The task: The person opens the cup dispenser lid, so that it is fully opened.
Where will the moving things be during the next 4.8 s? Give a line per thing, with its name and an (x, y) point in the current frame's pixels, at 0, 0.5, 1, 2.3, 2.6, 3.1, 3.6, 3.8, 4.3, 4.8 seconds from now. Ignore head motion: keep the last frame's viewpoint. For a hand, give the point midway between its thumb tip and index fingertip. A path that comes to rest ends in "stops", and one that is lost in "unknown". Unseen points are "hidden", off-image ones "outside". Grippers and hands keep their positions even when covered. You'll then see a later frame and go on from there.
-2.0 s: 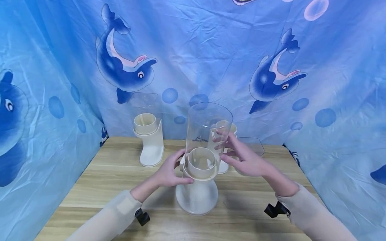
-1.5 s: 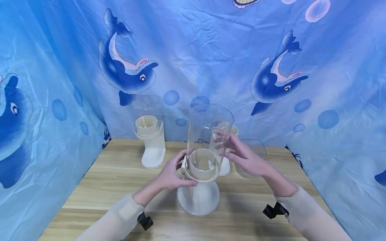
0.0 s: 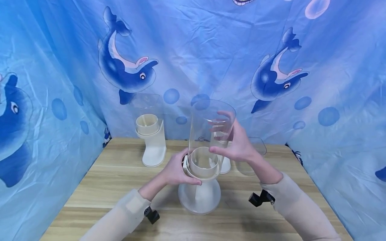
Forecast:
round clear plastic dispenser cover: (210, 134) (222, 125) (280, 114) (300, 133) (291, 140) (284, 144) (280, 147) (278, 149) (275, 151) (275, 151)
right hand: (209, 131) (223, 124) (278, 108) (305, 123) (296, 130) (286, 136) (282, 139) (279, 141) (277, 144) (285, 133)

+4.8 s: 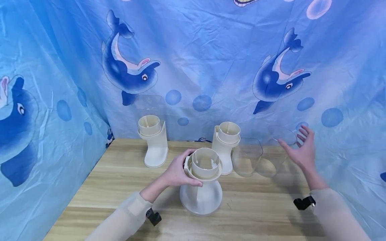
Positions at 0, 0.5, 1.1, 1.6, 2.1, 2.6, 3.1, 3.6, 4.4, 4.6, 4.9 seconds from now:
cream dispenser stand with round base: (203, 183) (203, 182) (203, 183) (203, 184) (200, 180) (198, 176) (194, 168) (194, 150) (194, 148) (196, 149) (196, 149)
left hand: (198, 168) (206, 158) (208, 158) (207, 158) (206, 155) (203, 155) (198, 144) (198, 127) (197, 124) (195, 123) (172, 117)
right hand: (287, 133) (279, 137) stops

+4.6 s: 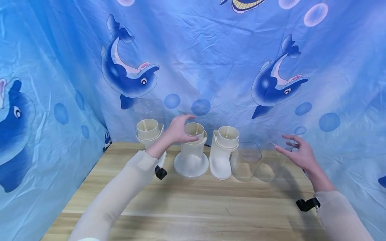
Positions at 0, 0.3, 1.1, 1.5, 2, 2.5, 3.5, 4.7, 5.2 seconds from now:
cream dispenser stand with oval base: (151, 139) (151, 139) (151, 139) (151, 139) (160, 151) (159, 152) (194, 170) (212, 195) (214, 197)
squarish clear plastic dispenser cover: (148, 116) (148, 116) (148, 116) (148, 116) (149, 118) (149, 119) (174, 122) (213, 154) (215, 156)
left hand: (194, 127) (170, 121) (136, 129) (136, 131) (136, 130) (135, 130) (157, 139) (197, 169) (194, 169)
right hand: (278, 142) (279, 140) (220, 112) (180, 116) (152, 122) (148, 127) (182, 131) (223, 166) (225, 167)

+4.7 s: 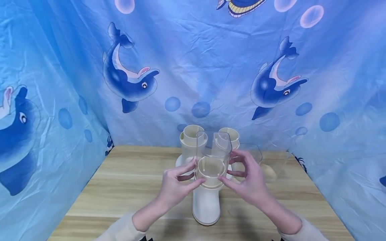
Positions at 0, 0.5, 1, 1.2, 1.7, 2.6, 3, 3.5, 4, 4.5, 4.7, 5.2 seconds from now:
left hand: (197, 170) (194, 170) (194, 157) (195, 158) (195, 159) (194, 156) (193, 155) (192, 150) (194, 154) (196, 155) (197, 156) (197, 160)
right hand: (222, 167) (224, 167) (222, 158) (221, 160) (222, 160) (221, 158) (222, 155) (222, 156) (224, 155) (226, 154) stops

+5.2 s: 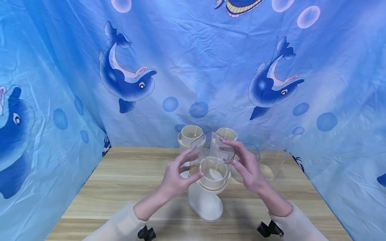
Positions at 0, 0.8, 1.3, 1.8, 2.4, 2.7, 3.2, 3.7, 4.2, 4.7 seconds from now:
left hand: (195, 161) (196, 161) (195, 164) (196, 166) (196, 171) (196, 172) (195, 173) (199, 173) (198, 173) (196, 168)
right hand: (225, 152) (222, 150) (225, 148) (223, 151) (227, 151) (226, 150) (225, 149) (225, 155) (223, 153) (212, 138)

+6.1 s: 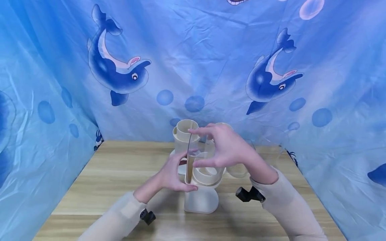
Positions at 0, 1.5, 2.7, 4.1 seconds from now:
squarish clear plastic dispenser cover: (207, 151) (209, 148) (209, 147) (280, 127)
left hand: (195, 169) (196, 168) (198, 170) (209, 162)
right hand: (187, 149) (199, 144) (201, 145) (267, 114)

